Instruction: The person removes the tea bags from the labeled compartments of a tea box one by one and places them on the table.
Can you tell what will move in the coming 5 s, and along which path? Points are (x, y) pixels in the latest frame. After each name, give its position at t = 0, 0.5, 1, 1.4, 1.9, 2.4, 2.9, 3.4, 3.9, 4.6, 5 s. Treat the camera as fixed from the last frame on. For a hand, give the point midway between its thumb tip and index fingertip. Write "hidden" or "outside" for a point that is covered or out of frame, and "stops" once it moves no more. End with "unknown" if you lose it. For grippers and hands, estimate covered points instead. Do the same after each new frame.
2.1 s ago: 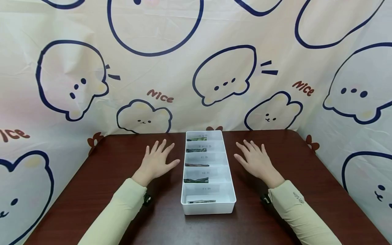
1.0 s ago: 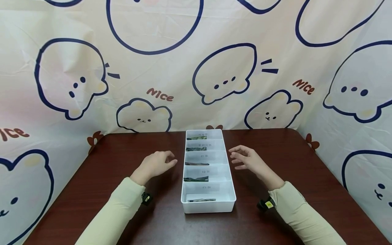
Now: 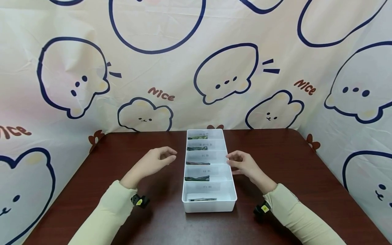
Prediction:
white tea bag packet: (203, 199) (203, 199) (203, 199) (203, 199) (203, 199) (204, 199) (203, 200) (198, 182) (180, 147) (172, 135) (174, 144)
left hand: (173, 157) (177, 177) (183, 191) (186, 198) (190, 201) (189, 202) (188, 202) (184, 178) (166, 135) (160, 127) (163, 136)

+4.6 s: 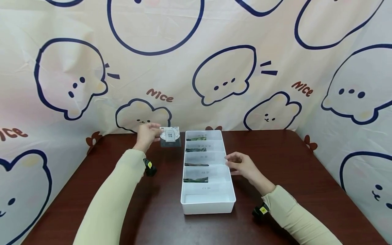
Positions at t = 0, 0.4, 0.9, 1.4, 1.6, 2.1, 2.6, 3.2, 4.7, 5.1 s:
white tea bag packet: (170, 137) (173, 145) (173, 150) (173, 151) stops
left hand: (158, 128) (162, 137) (162, 141) (163, 144) (164, 146) (164, 148) (164, 148) (163, 141) (180, 168) (182, 177)

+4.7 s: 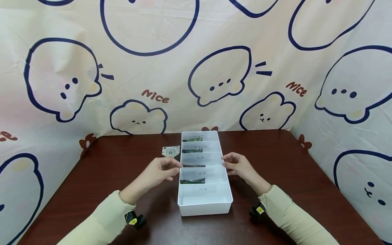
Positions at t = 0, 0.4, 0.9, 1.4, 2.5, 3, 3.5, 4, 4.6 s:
green tea bag packet: (193, 181) (193, 181) (193, 181) (194, 181) (182, 154) (157, 139) (150, 144) (147, 153) (147, 154)
left hand: (177, 169) (179, 179) (179, 182) (179, 183) (167, 143) (143, 130) (136, 135) (136, 144) (138, 146)

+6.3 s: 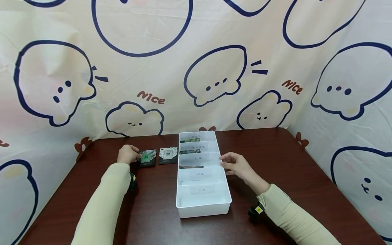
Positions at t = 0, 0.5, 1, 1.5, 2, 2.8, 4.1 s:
left hand: (136, 155) (136, 153) (142, 140) (164, 150) (175, 165) (180, 169) (179, 164)

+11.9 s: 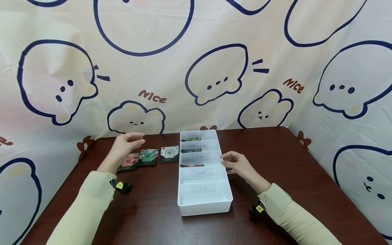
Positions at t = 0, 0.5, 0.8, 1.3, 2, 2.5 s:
left hand: (141, 137) (169, 149) (175, 158) (179, 165) stops

